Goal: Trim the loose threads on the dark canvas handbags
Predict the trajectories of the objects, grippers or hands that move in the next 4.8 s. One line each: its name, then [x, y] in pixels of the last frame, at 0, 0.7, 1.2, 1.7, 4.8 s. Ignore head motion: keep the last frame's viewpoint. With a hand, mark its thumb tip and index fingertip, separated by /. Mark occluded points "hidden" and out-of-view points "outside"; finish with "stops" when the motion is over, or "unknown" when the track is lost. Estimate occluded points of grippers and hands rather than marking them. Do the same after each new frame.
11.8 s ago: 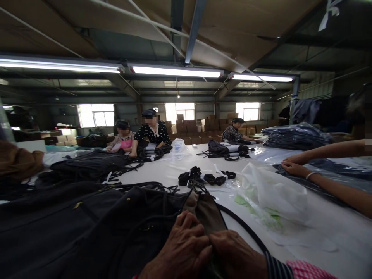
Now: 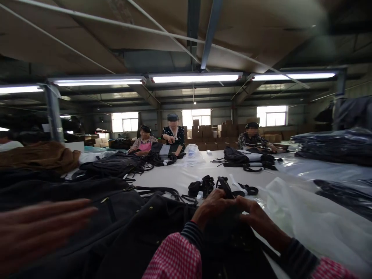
black canvas handbag with brass buckles: [195, 248] [204, 263] [209, 265] outside hidden
right hand: [237, 214]/[234, 210] [234, 194]/[229, 192] [245, 205]/[243, 207] [294, 270]/[286, 270] unknown

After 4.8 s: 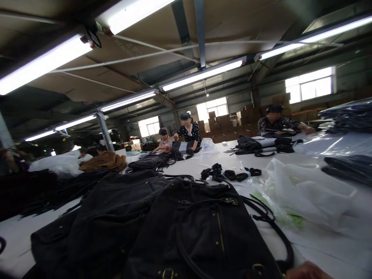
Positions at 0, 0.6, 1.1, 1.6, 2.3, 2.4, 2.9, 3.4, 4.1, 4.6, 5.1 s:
black canvas handbag with brass buckles: hidden hidden [195, 240] [204, 236] [208, 239] [208, 238] [212, 236] [215, 238] [214, 239] [214, 241] [209, 243]

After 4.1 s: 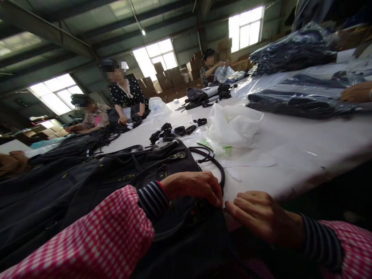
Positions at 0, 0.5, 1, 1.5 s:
black canvas handbag with brass buckles: [151, 213] [152, 214] [147, 218] [139, 222]
right hand: [235, 213]/[227, 212] [235, 213]/[228, 213] [233, 214]/[235, 225] [230, 217]/[235, 224]

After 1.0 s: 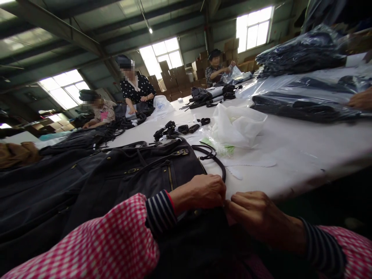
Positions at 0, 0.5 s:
black canvas handbag with brass buckles: [151, 208] [143, 211]

